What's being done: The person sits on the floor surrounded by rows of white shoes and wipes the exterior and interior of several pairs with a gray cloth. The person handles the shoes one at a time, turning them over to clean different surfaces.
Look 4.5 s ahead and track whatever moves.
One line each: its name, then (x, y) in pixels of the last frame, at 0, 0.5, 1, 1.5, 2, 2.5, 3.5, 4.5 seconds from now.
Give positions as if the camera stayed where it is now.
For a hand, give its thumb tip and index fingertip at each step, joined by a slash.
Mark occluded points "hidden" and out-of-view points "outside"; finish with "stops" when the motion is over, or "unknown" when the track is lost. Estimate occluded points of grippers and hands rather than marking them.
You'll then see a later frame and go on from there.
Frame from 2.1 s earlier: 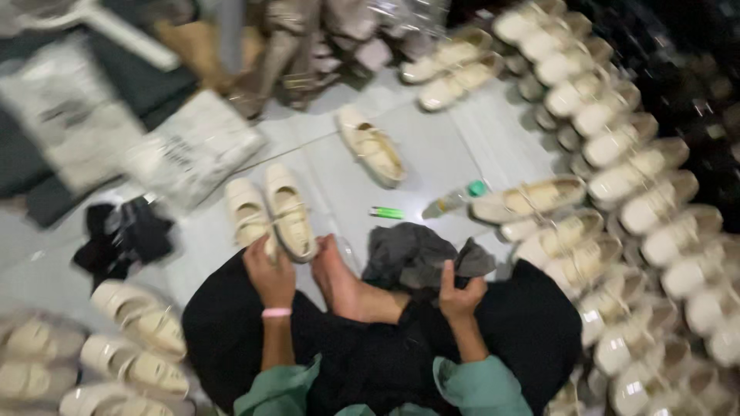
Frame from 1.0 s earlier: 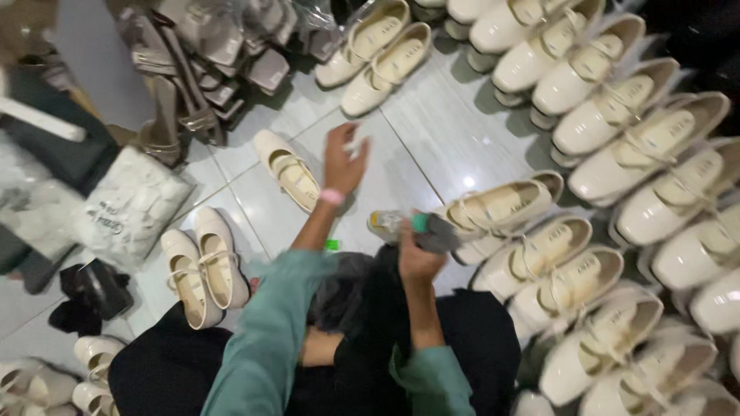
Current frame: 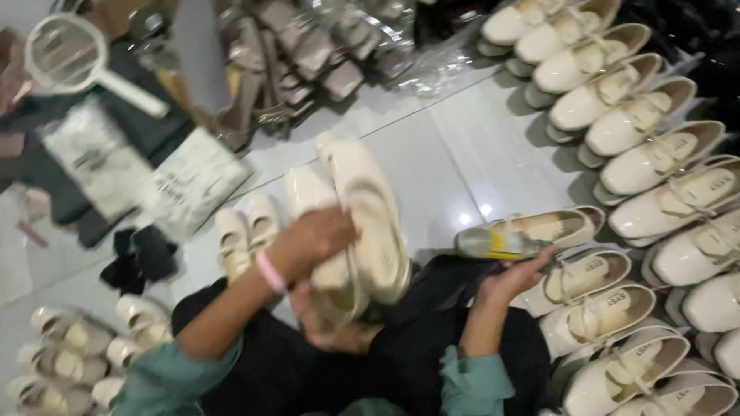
gray cloth: (451, 283) (404, 273) (389, 284) (377, 291) (318, 360) (297, 388) (299, 401) (306, 375)
small clear bottle with green cap: (499, 244) (495, 223) (420, 229) stops
cream Mary Jane shoe: (370, 220) (294, 350) (301, 358) (290, 345) (275, 348) (239, 373) (251, 366) (267, 358)
cream Mary Jane shoe: (323, 243) (262, 352) (270, 343) (274, 336) stops
left hand: (340, 244)/(352, 237) (310, 376)/(303, 347) (294, 343)/(286, 321) (282, 319)/(282, 293) (268, 316)/(274, 290) (219, 359)/(266, 345) (219, 340)/(273, 343) (229, 332)/(282, 340)
right hand: (544, 246)/(535, 237) (531, 241)/(514, 230) (423, 216)/(441, 217) (420, 257)/(430, 258) outside/(306, 405) outside/(283, 391) outside outside

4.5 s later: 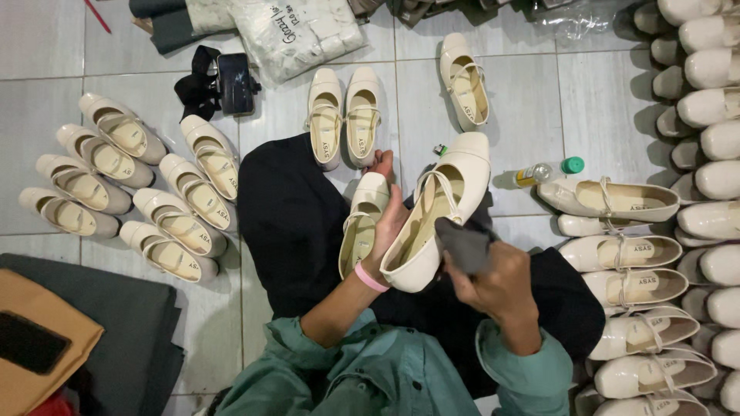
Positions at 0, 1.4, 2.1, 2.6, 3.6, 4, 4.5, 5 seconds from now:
gray cloth: (466, 240) (542, 230) (517, 232) (517, 234) (542, 223) (519, 242) (518, 246) (554, 218)
cream Mary Jane shoe: (437, 213) (460, 238) (477, 254) (495, 239) (492, 244) (472, 255) (457, 253) (455, 257)
left hand: (392, 184)/(450, 205) (408, 224)/(455, 229) (473, 296)/(465, 215) (490, 301)/(482, 219) (479, 283)/(479, 216) (454, 272)/(464, 233) (431, 262)/(443, 253) (433, 268)/(445, 246)
right hand: (438, 282)/(462, 281) (517, 245)/(527, 238) (514, 239)/(520, 232) (512, 249)/(525, 254) (538, 235)/(543, 225) (513, 253)/(524, 251) (494, 271)/(513, 261) (521, 236)/(542, 247)

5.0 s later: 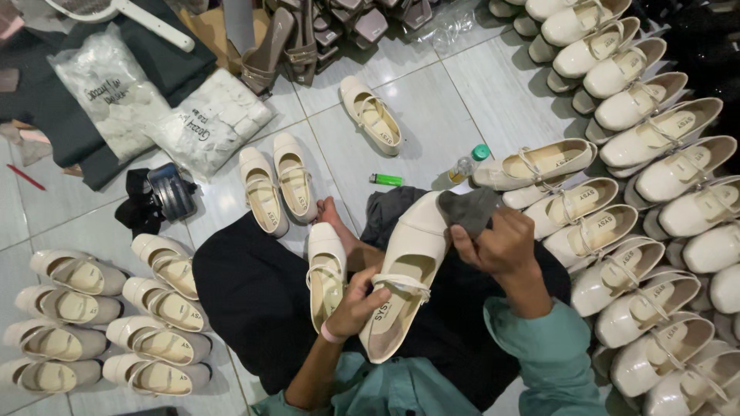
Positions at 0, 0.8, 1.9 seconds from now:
gray cloth: (462, 211) (440, 250) (457, 238)
left hand: (387, 293)/(393, 267) (403, 303)/(404, 266) (389, 290)/(401, 273)
right hand: (441, 237)/(464, 240) (440, 262)/(464, 260) (454, 253)/(472, 256)

